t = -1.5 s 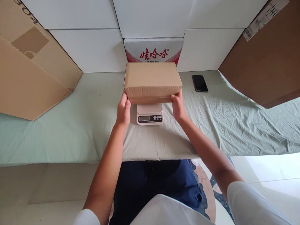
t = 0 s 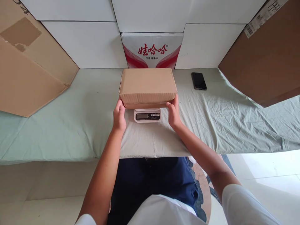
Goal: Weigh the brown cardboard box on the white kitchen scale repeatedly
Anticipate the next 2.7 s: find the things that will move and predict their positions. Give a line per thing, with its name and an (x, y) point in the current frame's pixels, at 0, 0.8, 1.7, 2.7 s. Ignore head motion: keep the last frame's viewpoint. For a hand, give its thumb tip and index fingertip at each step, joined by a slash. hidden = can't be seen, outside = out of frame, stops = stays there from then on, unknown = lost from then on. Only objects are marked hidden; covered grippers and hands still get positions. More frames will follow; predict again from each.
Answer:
left hand: (120, 105)/(128, 92) (109, 103)/(115, 90) (111, 103)/(120, 90) (114, 105)/(125, 91)
right hand: (166, 102)/(168, 87) (185, 94)/(187, 84) (182, 93)/(181, 85) (176, 96)/(175, 85)

